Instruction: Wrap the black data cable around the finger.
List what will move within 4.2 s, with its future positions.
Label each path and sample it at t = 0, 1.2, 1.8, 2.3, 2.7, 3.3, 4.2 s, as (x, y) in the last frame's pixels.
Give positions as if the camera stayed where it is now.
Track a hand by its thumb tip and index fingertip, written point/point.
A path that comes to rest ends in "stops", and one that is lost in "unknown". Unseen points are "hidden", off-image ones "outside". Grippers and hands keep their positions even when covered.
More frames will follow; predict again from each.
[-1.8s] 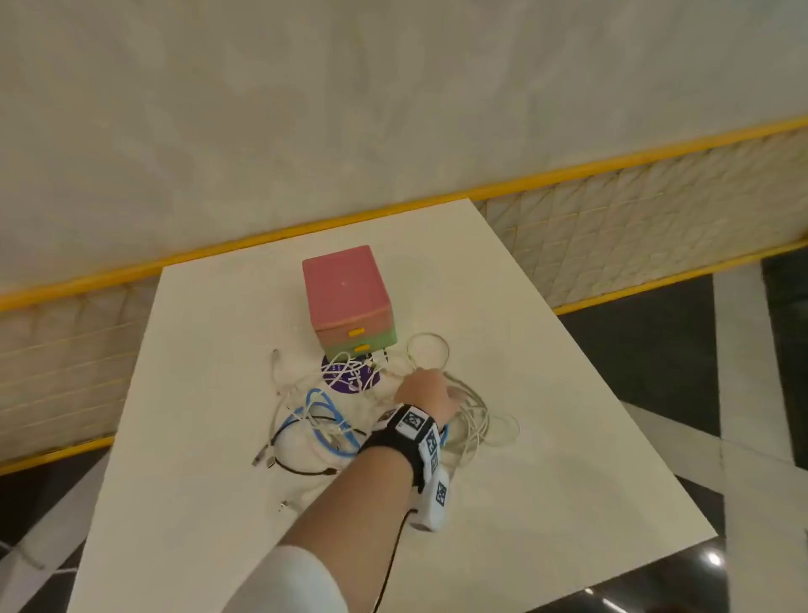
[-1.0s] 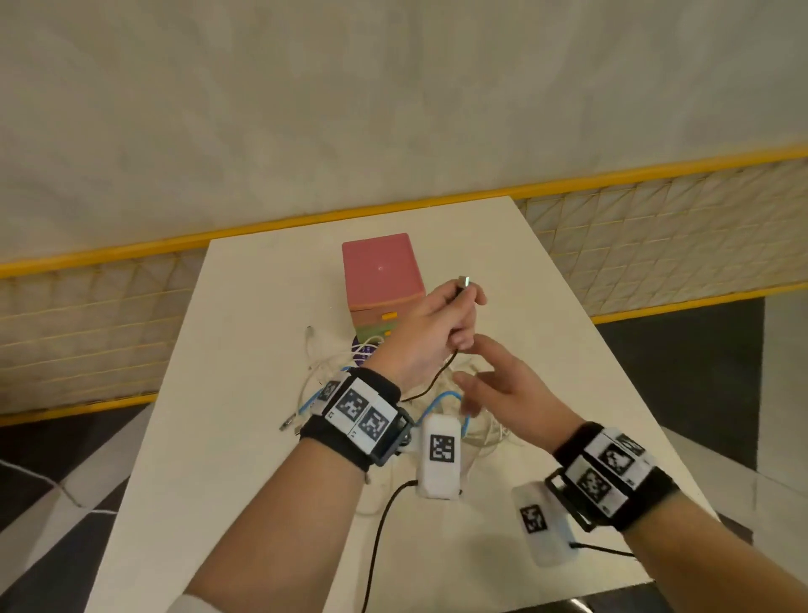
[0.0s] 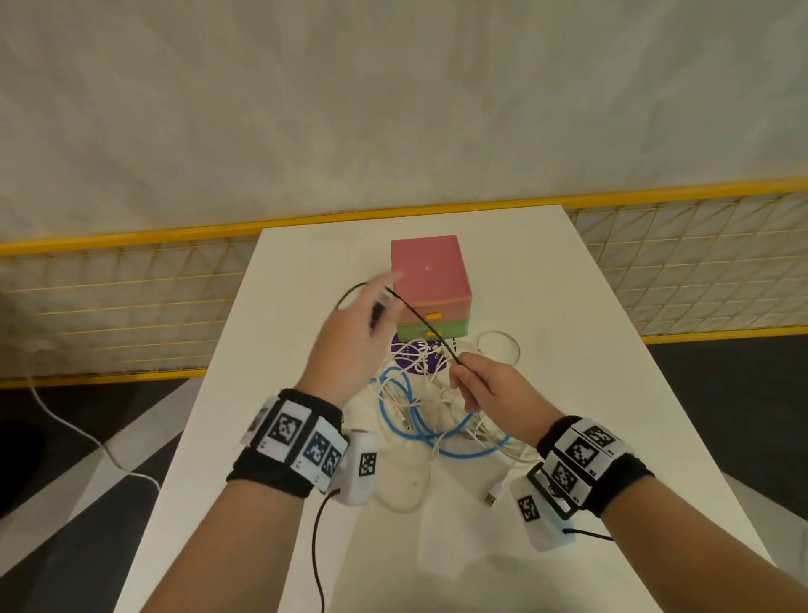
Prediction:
black data cable: (414, 312) (392, 315) (426, 303) (374, 319) (420, 327) (409, 301) (403, 315)
thin white data cable: hidden (477, 363) (466, 325) (417, 316) (449, 322) (452, 307) (441, 313)
left hand: (401, 302)/(408, 281) (405, 309)/(411, 319) (453, 287)/(466, 318) (332, 207)/(352, 250) (465, 324)/(467, 335) (421, 291)/(423, 310) (429, 305)/(420, 312)
right hand: (457, 367)/(458, 390) (495, 378)/(498, 375) (460, 305)/(477, 297) (451, 350)/(441, 375) (461, 317)/(454, 348) (471, 326)/(462, 351) (453, 322)/(440, 340)

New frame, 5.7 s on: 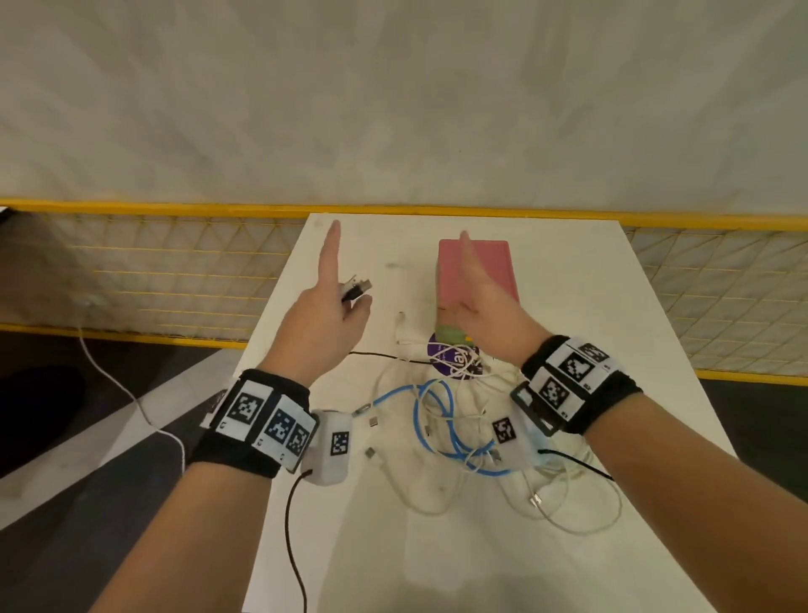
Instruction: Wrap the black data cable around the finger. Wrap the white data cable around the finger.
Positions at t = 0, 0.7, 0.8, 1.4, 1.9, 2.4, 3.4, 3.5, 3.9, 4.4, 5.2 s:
black data cable: (372, 354) (360, 362) (358, 360) (347, 308) (358, 327) (383, 349) (400, 370) (426, 365) (422, 373) (420, 378) (398, 380)
thin white data cable: (355, 283) (243, 251) (246, 249) hidden hidden hidden hidden hidden hidden hidden hidden
white data cable: hidden (372, 417) (368, 409) (382, 342) (392, 335) (420, 286) (361, 250) (371, 255) (367, 279) (459, 307) (433, 305)
left hand: (368, 292)/(342, 222) (342, 331)/(332, 342) (333, 331)/(337, 332) (379, 292)/(387, 305) (346, 222)/(352, 241) (366, 226)/(365, 254) (426, 280)/(407, 282) (459, 312)/(458, 294) (448, 286)/(433, 284) (448, 294)/(451, 275) (416, 291)/(405, 298)
right hand: (452, 306)/(450, 248) (387, 410)/(370, 415) (377, 406)/(367, 406) (387, 356)/(378, 372) (464, 357)/(460, 376) (478, 357)/(477, 378) (488, 363)/(485, 388) (481, 357)/(478, 379) (491, 355)/(486, 376) (494, 348)/(488, 369) (477, 392)/(473, 408)

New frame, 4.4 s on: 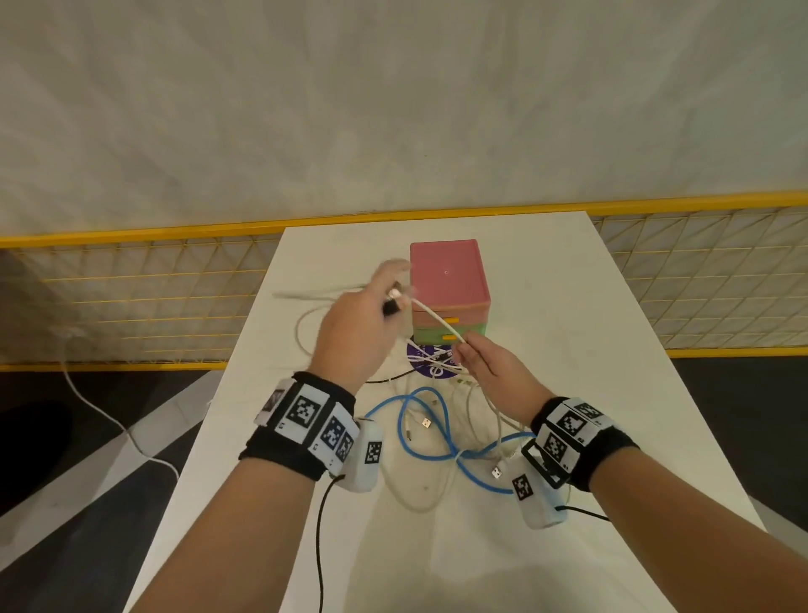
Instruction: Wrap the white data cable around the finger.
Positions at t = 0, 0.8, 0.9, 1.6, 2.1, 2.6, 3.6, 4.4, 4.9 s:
black data cable: (389, 379) (368, 383) (359, 384) (340, 392) (327, 374) (305, 354) (380, 328) (382, 310) (417, 353)
white data cable: (423, 307) (397, 307) (380, 318) (321, 361) hidden hidden hidden hidden hidden
white data cable: (410, 507) (410, 507) (410, 507) (369, 451) (368, 414) (343, 359) (416, 328) (439, 271) (439, 338)
left hand: (410, 296)/(411, 276) (379, 295)/(370, 302) (364, 301)/(352, 313) (304, 341)/(295, 374) (356, 352)/(355, 383) (242, 267)/(256, 286) (415, 306)/(397, 330) (414, 291)/(408, 244) (452, 349)/(428, 351)
right hand: (462, 344)/(458, 365) (451, 388)/(447, 404) (441, 393)/(437, 410) (375, 455)/(387, 446) (357, 380)/(360, 379) (429, 369)/(432, 391) (430, 342)/(424, 360) (458, 353)/(461, 374) (449, 349)/(448, 364)

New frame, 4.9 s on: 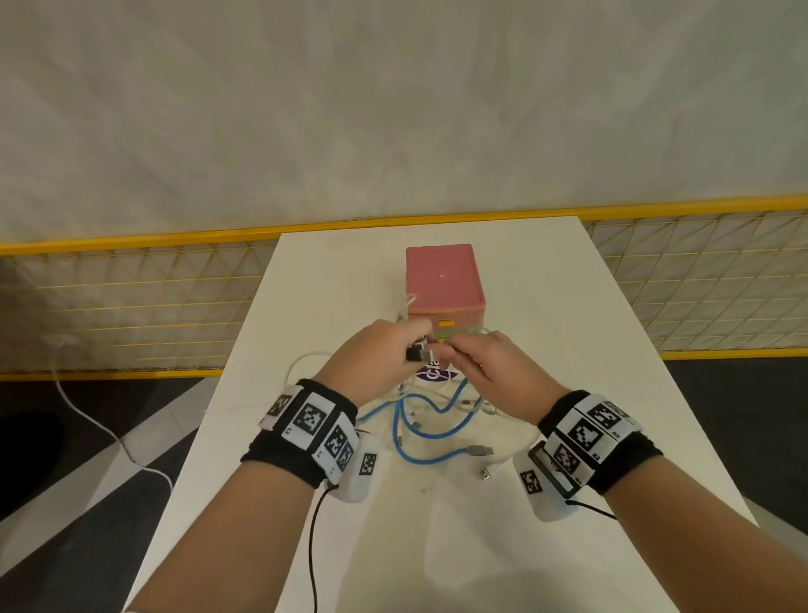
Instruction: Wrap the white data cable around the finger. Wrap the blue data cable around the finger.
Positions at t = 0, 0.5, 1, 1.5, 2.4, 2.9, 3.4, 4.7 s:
black data cable: (414, 354) (416, 352) (417, 360) (360, 379) (326, 393) (330, 348) (384, 323) (356, 325)
white data cable: (436, 339) (437, 343) (442, 332) (353, 349) (337, 302) (341, 254) (335, 283) hidden
blue data cable: (423, 427) (423, 427) (423, 427) (423, 427) (366, 429) (322, 312) (372, 394) (371, 315)
left hand: (449, 350)/(425, 352) (448, 349)/(431, 344) (444, 354)/(420, 355) (326, 299)/(319, 282) (336, 337)/(325, 347) (322, 257)/(325, 288) (425, 319)/(427, 304) (385, 269)/(368, 292)
right hand: (445, 350)/(445, 365) (452, 353)/(453, 365) (455, 365)/(461, 372) (414, 338)/(395, 310) (375, 374)/(373, 377) (389, 362)/(387, 381) (433, 322)/(422, 339) (448, 312)/(439, 325)

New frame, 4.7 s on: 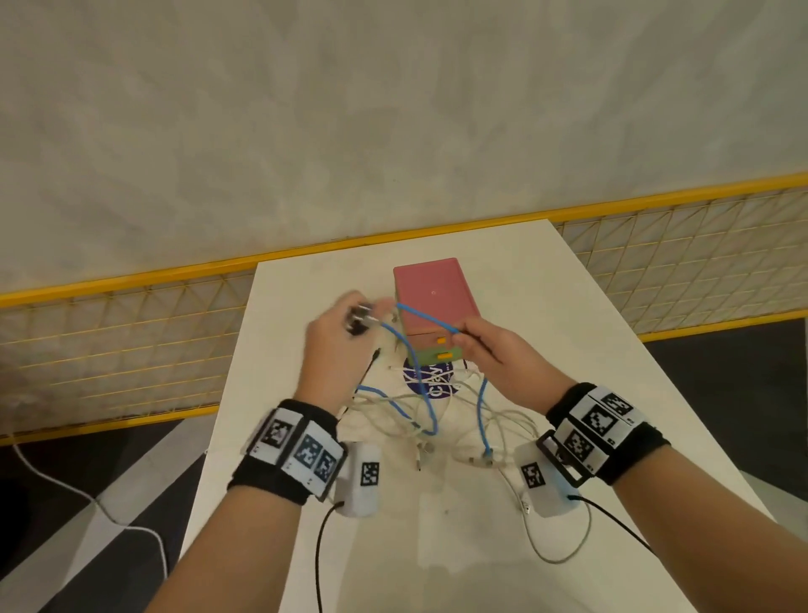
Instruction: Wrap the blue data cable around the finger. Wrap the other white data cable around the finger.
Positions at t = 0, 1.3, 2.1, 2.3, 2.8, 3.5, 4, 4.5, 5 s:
black data cable: (370, 360) (363, 369) (338, 365) (357, 353) (329, 399) (367, 346) (336, 331) (338, 327) (357, 331)
blue data cable: (419, 367) (354, 321) (350, 312) (354, 300) (338, 333) (354, 284) (363, 311) (365, 310) (359, 288)
white data cable: hidden (411, 431) (389, 360) (387, 370) (394, 371) (414, 349) (391, 342) (405, 338) (409, 346)
left hand: (392, 300)/(377, 325) (358, 357)/(342, 375) (367, 340)/(370, 335) (390, 330)/(387, 352) (344, 299)/(332, 306) (400, 326)/(395, 297) (362, 306)/(353, 288) (360, 303)/(347, 311) (377, 311)/(364, 319)
right hand: (458, 335)/(449, 348) (408, 394)/(390, 400) (396, 373)/(386, 382) (388, 376)/(385, 392) (450, 369)/(455, 387) (438, 369)/(440, 389) (454, 376)/(456, 396) (464, 381)/(465, 401) (468, 383)/(468, 405)

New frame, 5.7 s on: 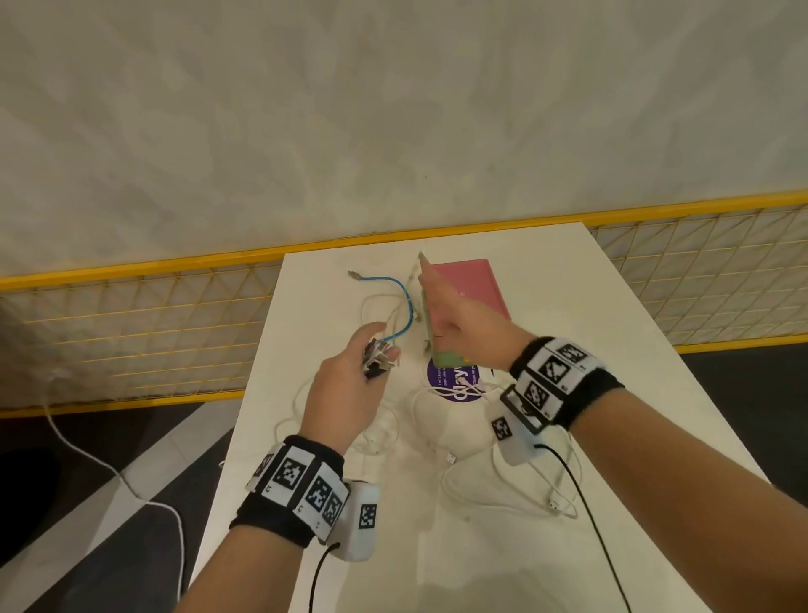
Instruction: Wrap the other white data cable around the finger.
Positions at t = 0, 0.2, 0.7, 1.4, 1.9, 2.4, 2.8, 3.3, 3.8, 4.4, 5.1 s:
black data cable: (372, 365) (362, 376) (375, 389) (365, 383) (340, 337) (384, 314) (384, 314) (375, 313) (396, 333) (383, 337) (377, 347)
blue data cable: (410, 313) (404, 320) (393, 336) (400, 334) (406, 321) (414, 322) (412, 322) (411, 311) (403, 288) (403, 287) (403, 299)
white data cable: (410, 293) (392, 314) (365, 336) (361, 333) hidden hidden hidden hidden hidden hidden hidden
white data cable: (429, 430) (429, 430) (419, 416) (398, 387) (431, 388) (460, 322) (455, 329) (442, 347) (447, 354) (419, 301) (380, 247)
left hand: (395, 352)/(390, 326) (383, 360)/(373, 373) (399, 376)/(387, 385) (394, 362)/(395, 368) (393, 315)/(383, 327) (413, 286)/(404, 271) (407, 282)/(401, 294) (395, 288)/(395, 273) (416, 314)/(412, 317) (411, 321)/(388, 290) (404, 327)/(392, 348)
right hand: (438, 329)/(414, 274) (435, 365)/(413, 368) (444, 440)/(429, 441) (405, 386)/(401, 397) (480, 383)/(481, 401) (504, 365)/(506, 384) (503, 358)/(500, 375) (497, 371)/(495, 388) (507, 392)/(506, 414) (442, 290)/(419, 279) (451, 404)/(453, 403)

